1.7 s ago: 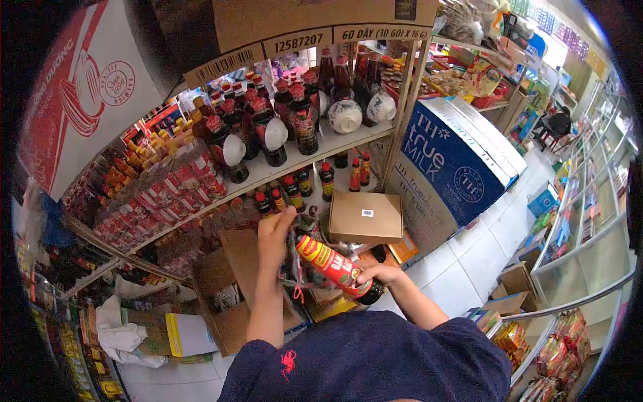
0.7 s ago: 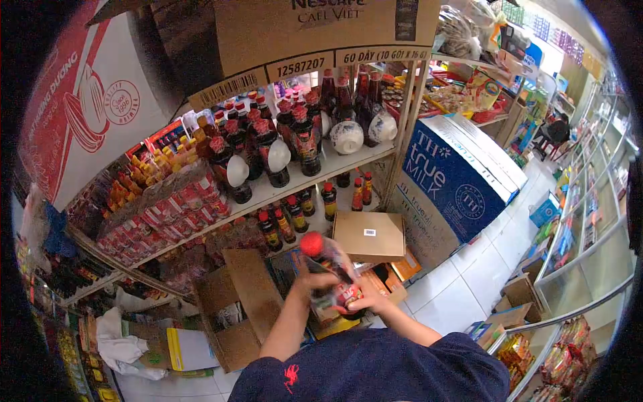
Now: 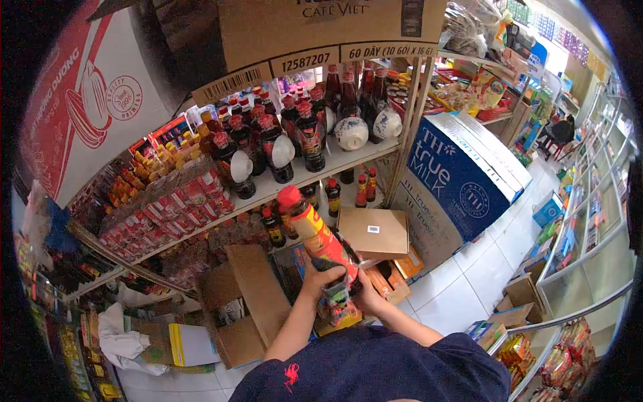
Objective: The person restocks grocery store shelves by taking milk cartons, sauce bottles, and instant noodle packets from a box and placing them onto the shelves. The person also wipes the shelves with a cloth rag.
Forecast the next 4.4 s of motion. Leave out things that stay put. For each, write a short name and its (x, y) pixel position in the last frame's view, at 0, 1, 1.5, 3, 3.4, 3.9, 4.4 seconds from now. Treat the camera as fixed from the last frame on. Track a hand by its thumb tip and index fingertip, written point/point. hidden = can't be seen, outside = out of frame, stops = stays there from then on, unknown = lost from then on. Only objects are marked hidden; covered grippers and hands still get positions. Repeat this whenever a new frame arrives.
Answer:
red-capped oyster sauce bottle: (321, 244) (354, 293) (362, 284) (377, 280) (374, 272) (377, 268) (361, 251)
multicolored patterned cloth rag: (340, 286) (330, 276) (347, 262) (351, 296) (355, 303) (380, 304) (355, 277)
left hand: (341, 272)/(335, 242) (326, 250)/(335, 256) (343, 266)/(336, 270) (368, 308)/(363, 267) (369, 297)/(354, 259) (370, 294)/(353, 262) (372, 280)/(354, 249)
right hand: (363, 264)/(340, 266) (344, 321)/(350, 312) (392, 253)/(387, 254) (405, 295)/(395, 284) (380, 263)/(384, 259) (392, 254)/(388, 252) (359, 229)/(355, 231)

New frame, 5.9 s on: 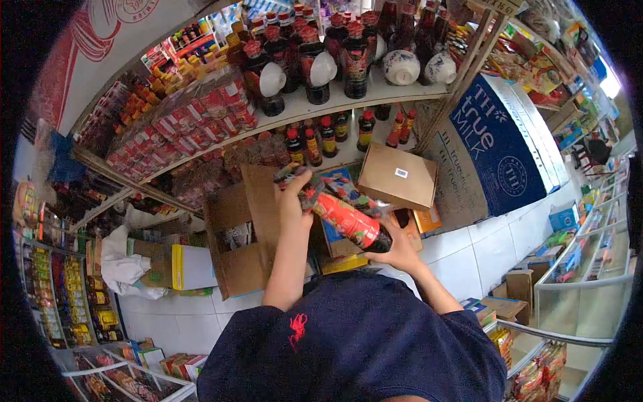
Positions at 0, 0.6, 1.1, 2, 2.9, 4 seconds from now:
red-capped oyster sauce bottle: (344, 216) (345, 199) (397, 226) (409, 221) (387, 124) (382, 131)
multicolored patterned cloth rag: (313, 188) (359, 189) (379, 244) (375, 249) (361, 242) (377, 232)
left hand: (310, 174)/(299, 164) (346, 195)/(340, 178) (394, 257)/(384, 214) (371, 216)/(373, 220) (334, 243)/(335, 242) (365, 232)/(360, 224)
right hand: (366, 257)/(376, 222) (360, 253)/(363, 227) (396, 215)/(395, 203) (429, 211)/(428, 201) (384, 114)/(387, 110) (395, 129)/(397, 121)

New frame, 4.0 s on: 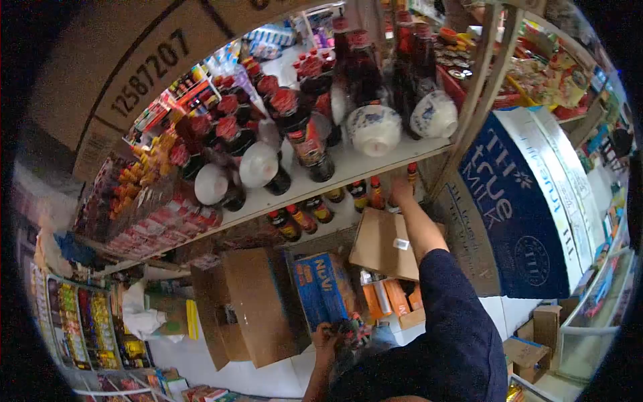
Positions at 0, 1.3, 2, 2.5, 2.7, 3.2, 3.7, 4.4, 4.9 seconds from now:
red-capped oyster sauce bottle: (396, 196) (335, 386) (360, 382) (368, 359) (346, 382) (344, 355) (326, 360) (304, 341) (330, 365)
multicolored patterned cloth rag: (352, 335) (389, 376) (383, 371) (359, 355) (348, 378) (376, 357) (321, 354) (291, 339) (282, 377)
left hand: (339, 334)/(333, 327) outside/(347, 389) (372, 398)/(380, 373) (378, 378)/(380, 357) outside/(363, 389) (349, 379)/(357, 353) (327, 387)/(339, 361) (329, 353)/(308, 325) (284, 379)/(333, 388)
right hand: (393, 188)/(395, 177) (362, 392)/(373, 363) (371, 388)/(388, 379) (367, 365)/(382, 342) outside/(367, 350) (364, 374)/(383, 345) (322, 347)/(307, 327) (273, 349)/(288, 328) (337, 393)/(312, 363)

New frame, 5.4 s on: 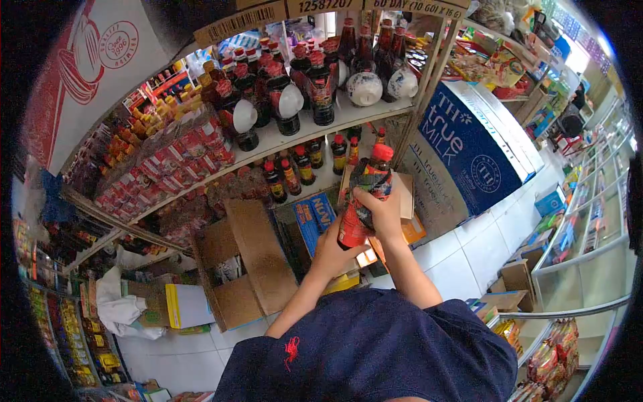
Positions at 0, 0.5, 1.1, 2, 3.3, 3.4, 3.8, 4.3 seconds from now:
red-capped oyster sauce bottle: (363, 201) (350, 234) (328, 208) (340, 245) (341, 249) (361, 253) (415, 230) (443, 182)
multicolored patterned cloth rag: (370, 186) (337, 251) (362, 254) (349, 202) (362, 263) (359, 233) (388, 226) (426, 217)
left hand: (364, 241)/(344, 214) (350, 196)/(356, 198) (295, 154)/(304, 157) (359, 237)/(352, 231) (351, 255)/(347, 245) (382, 270)/(380, 260) (436, 266)/(438, 246) (448, 191)/(446, 180)
right hand: (356, 192)/(361, 180) (354, 229)/(331, 199) (361, 229)/(352, 219) (356, 209)/(350, 197) (379, 224)/(369, 223) (384, 225)/(367, 224) (406, 206)/(395, 215) (440, 198)/(433, 201)

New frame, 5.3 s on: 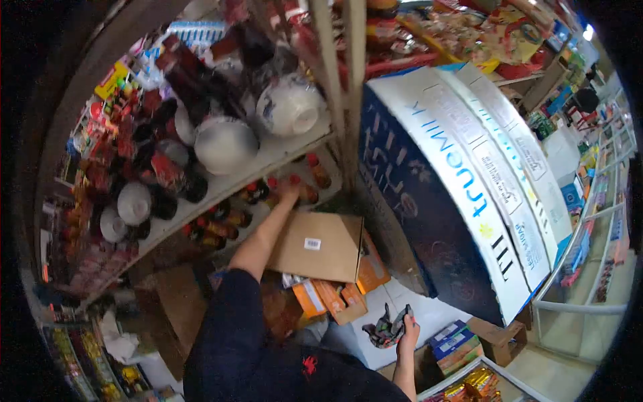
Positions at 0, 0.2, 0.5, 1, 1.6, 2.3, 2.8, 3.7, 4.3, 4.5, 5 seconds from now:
red-capped oyster sauce bottle: (220, 229) (220, 229) (220, 229) (220, 229) (220, 229) (217, 235) (210, 244) (260, 401) outside outside outside
multicolored patterned cloth rag: (388, 327) (383, 329) (381, 325) (337, 294) (188, 355) (186, 362) (174, 354) (236, 399) outside outside outside
left hand: (301, 181)/(293, 176) (304, 177)/(298, 172) (309, 177)/(297, 168) (340, 312)/(342, 288) (194, 374)/(191, 370) (182, 380)/(181, 375) (168, 362)/(168, 355) outside/(246, 392) outside outside outside
right hand: (408, 316)/(403, 317) (401, 315)/(397, 323) (400, 313)/(396, 317) (340, 290)/(338, 274) (176, 315)/(182, 307) (209, 232)/(211, 219) (211, 246)/(207, 237) outside outside outside outside

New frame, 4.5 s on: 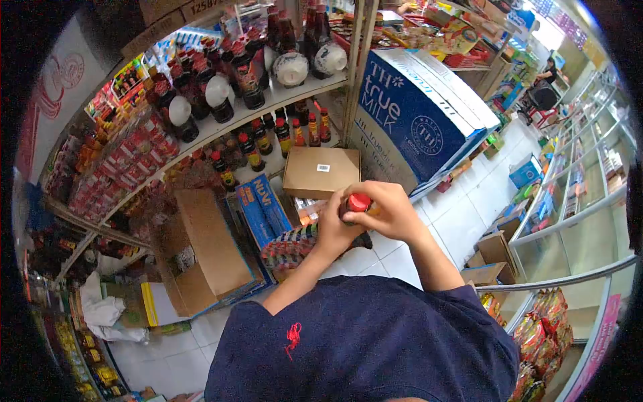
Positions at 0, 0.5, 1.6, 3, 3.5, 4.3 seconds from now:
red-capped oyster sauce bottle: (355, 207) (371, 206) (375, 217) (324, 187) (339, 207) (354, 217)
multicolored patterned cloth rag: (296, 246) (313, 236) (334, 232) (338, 234) (309, 192) (309, 203)
left hand: (371, 220)/(354, 191) (386, 219)/(366, 179) (375, 242)/(346, 197) (325, 197)/(317, 164) (275, 145)/(292, 115) (324, 177)/(320, 170)
right hand: (348, 216)/(350, 192) (364, 220)/(373, 193) (390, 220)/(405, 196) (349, 248)/(359, 217) (391, 228)/(346, 248) (406, 233)/(371, 242)

